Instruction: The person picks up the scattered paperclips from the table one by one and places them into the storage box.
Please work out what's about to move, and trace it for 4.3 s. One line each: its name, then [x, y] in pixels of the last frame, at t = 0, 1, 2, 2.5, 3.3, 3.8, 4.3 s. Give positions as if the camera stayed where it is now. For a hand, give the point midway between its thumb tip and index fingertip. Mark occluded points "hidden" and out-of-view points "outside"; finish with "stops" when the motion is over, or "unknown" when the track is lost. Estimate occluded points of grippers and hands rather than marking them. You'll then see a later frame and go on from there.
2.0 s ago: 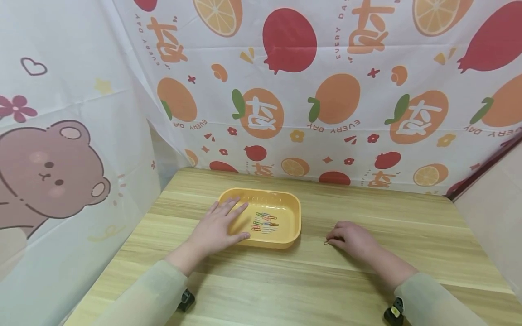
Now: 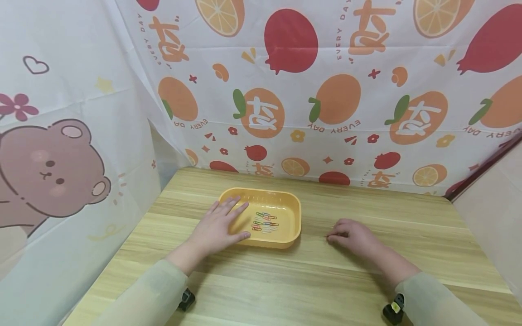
small colored paperclip: [329, 239] [302, 211] [268, 206] [266, 213] hidden hidden hidden
right hand: [314, 239] [289, 213] [257, 208] [253, 217] [258, 222] [260, 221] unknown

